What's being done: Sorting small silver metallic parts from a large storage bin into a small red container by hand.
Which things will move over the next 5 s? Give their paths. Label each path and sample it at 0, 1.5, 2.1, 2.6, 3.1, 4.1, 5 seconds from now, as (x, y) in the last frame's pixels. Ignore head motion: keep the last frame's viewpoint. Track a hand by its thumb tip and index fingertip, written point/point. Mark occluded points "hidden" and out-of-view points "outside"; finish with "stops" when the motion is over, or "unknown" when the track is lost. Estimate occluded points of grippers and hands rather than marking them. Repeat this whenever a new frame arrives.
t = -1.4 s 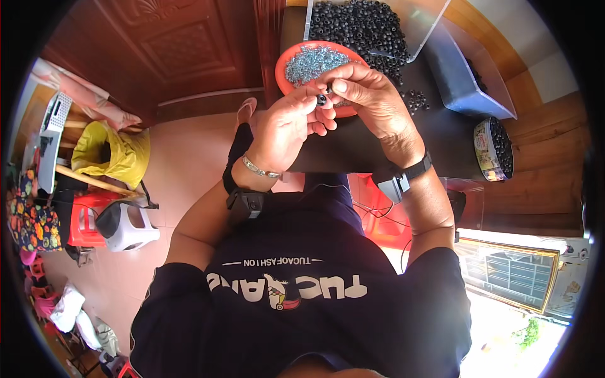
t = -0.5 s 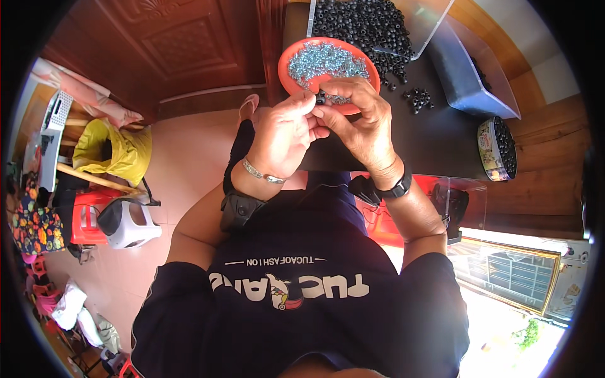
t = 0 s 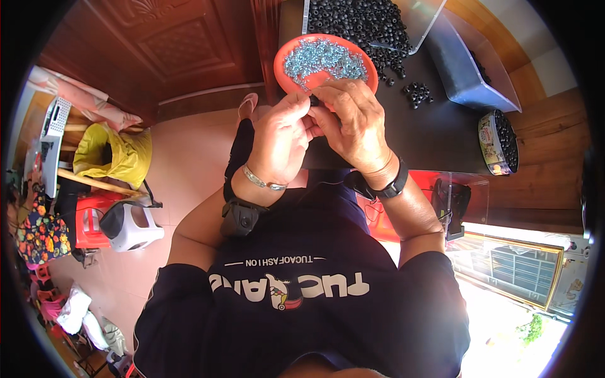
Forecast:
small black plastic housing: hidden hidden (331, 94) (321, 105) (299, 100) (295, 103) (310, 89)
left hand: (301, 98)/(318, 96) (297, 103)/(310, 106) (317, 90)/(332, 89) (309, 101)/(326, 105) (287, 97)/(299, 103) (282, 101)/(296, 106) (298, 89)/(313, 92)
right hand: (317, 108)/(320, 92) (394, 75)/(398, 69) (333, 101)/(335, 86) (325, 111)/(325, 96) (341, 85)/(334, 80) (312, 83)/(308, 79) (332, 76)/(325, 68)

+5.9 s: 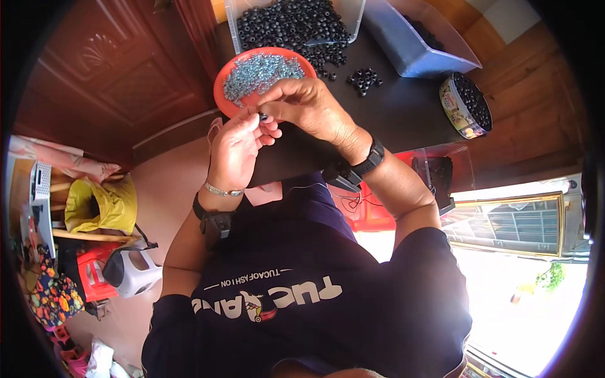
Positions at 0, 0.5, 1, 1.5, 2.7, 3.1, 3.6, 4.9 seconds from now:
small black plastic housing: (263, 116) (247, 113) (245, 113) (244, 113) (254, 104) (253, 100) (253, 103) (252, 110)
small black plastic cap: hidden hidden hidden hidden (297, 62) (268, 81) (260, 89) (253, 105)
tiny silver metal part: (261, 113) (247, 112) (245, 112) (244, 112) (254, 103) (253, 99) (254, 102) hidden
left hand: (250, 115)/(268, 115) (237, 110)/(254, 114) (233, 111)/(250, 116) (234, 114)/(250, 117) (240, 107)/(255, 109) (238, 99)/(256, 105) (238, 102)/(257, 106) (236, 109)/(254, 102)
right hand: (266, 110)/(260, 109) (320, 70)/(317, 64) (350, 71)/(349, 64) (334, 79)/(333, 72) (301, 60)/(294, 61) (275, 76)/(264, 74) (266, 87)/(256, 83) (252, 126)/(245, 100)

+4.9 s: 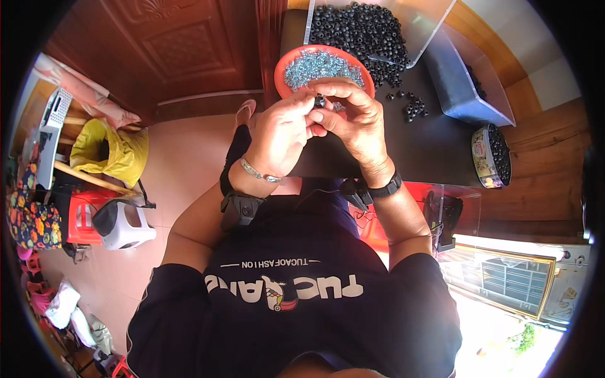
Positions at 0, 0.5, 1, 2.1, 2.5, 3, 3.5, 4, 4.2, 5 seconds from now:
small black plastic housing: (319, 102) (317, 106) (317, 109) (317, 116) (319, 116) hidden hidden hidden hidden hidden
small black plastic cap: (320, 97) (320, 101) (321, 103) (319, 112) (320, 112) hidden hidden hidden hidden hidden
small black plastic housing: hidden hidden hidden hidden hidden hidden hidden (389, 96) (378, 100) (331, 118)
left hand: (302, 96)/(321, 95) (300, 99)/(319, 98) (305, 102)/(320, 103) (307, 109)/(319, 109) (307, 104)/(324, 108) (303, 109)/(317, 113) (294, 99)/(319, 107) (298, 108)/(306, 118) (300, 110)/(313, 116) (321, 109)/(339, 113)
right hand: (313, 117)/(316, 90) (316, 116)/(317, 96) (326, 106)/(323, 95) (314, 124)/(323, 108) (314, 125)/(325, 109) (317, 125)/(319, 112) (422, 68)/(429, 60) (407, 88)/(405, 78) (392, 96)/(388, 89) (336, 126)/(333, 102)

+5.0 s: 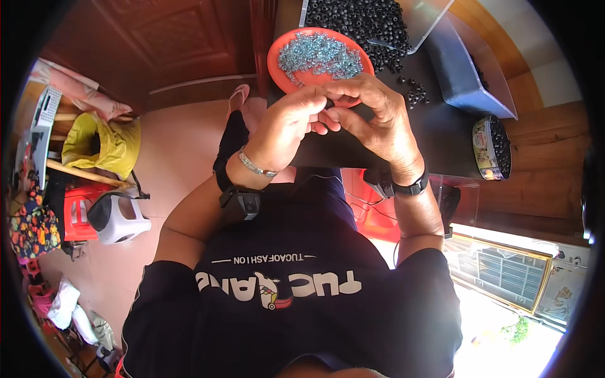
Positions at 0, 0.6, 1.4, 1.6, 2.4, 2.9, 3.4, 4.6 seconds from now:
small black plastic housing: (328, 104) (315, 104) (288, 95) (289, 96) (310, 85) (307, 92) (293, 98) (290, 100)
tiny silver metal part: hidden hidden hidden hidden (308, 83) (310, 90) (296, 97) (293, 99)
left hand: (318, 94)/(337, 99) (300, 97)/(317, 102) (278, 91)/(278, 101) (278, 92)/(284, 101) (297, 81)/(312, 88) (299, 88)/(315, 92) (288, 92)/(302, 103) (284, 96)/(297, 104)
right hand: (334, 113)/(331, 87) (317, 111)/(317, 98) (318, 69)/(315, 67) (316, 72)/(314, 68) (319, 78)/(311, 79) (318, 89)/(310, 82) (416, 63)/(414, 59) (414, 78)/(412, 73)

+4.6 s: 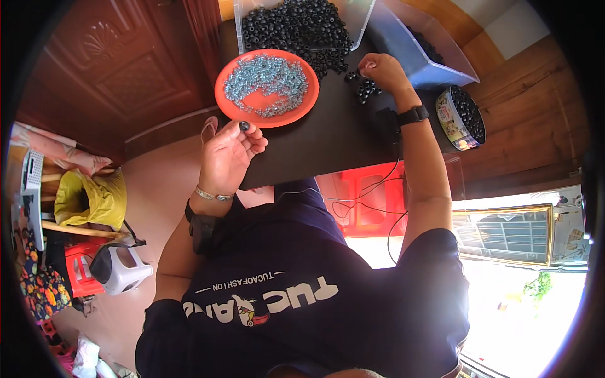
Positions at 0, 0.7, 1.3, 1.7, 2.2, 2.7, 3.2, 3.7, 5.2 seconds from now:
small black plastic housing: (244, 126) (253, 124) (246, 120) (251, 115) (249, 117) (255, 118) (255, 124) hidden hidden
small black plastic cap: hidden (333, 66) (282, 96) (256, 105) (250, 112) (258, 115) (256, 121) hidden hidden
tiny silver metal part: (244, 125) (253, 123) (245, 119) (252, 114) hidden hidden hidden hidden hidden
left hand: (235, 125)/(249, 129) (241, 122)/(258, 127) (232, 117)/(248, 122) (238, 113)/(254, 116) (239, 114)/(238, 121) (241, 114)/(253, 109) (242, 118)/(256, 116) (232, 118)/(252, 113) (252, 112)/(276, 116)
right hand: (364, 72)/(361, 67) (339, 65)/(330, 63) (284, 98)/(279, 92) (262, 109)/(256, 98) (255, 128)/(250, 107) (259, 128)/(258, 108) (259, 130)/(258, 118) (333, 62)/(339, 49) (281, 110)/(269, 103)

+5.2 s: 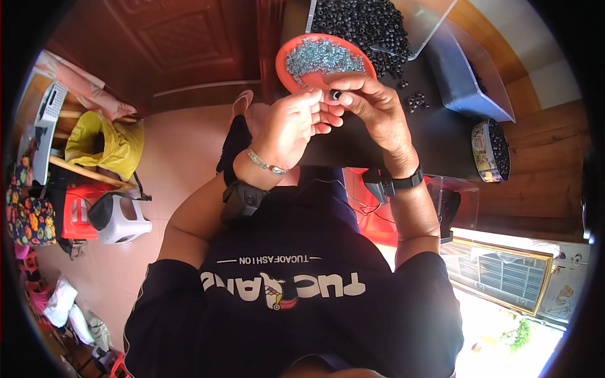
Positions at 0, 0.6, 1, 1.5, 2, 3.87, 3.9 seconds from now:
small black plastic housing: (336, 94) (319, 105) (317, 111) (317, 114) (317, 120) (291, 104) (291, 104)
left hand: (315, 89)/(335, 100) (304, 101)/(323, 100) (301, 108)/(317, 107) (304, 110)/(318, 109) (307, 115)/(320, 117) (281, 99)/(297, 107) (281, 99)/(297, 107)
right hand: (345, 95)/(334, 85) (321, 114)/(320, 97) (317, 120)/(318, 107) (314, 124)/(319, 110) (317, 129)/(321, 114) (331, 77)/(326, 75) (328, 78)/(324, 76)

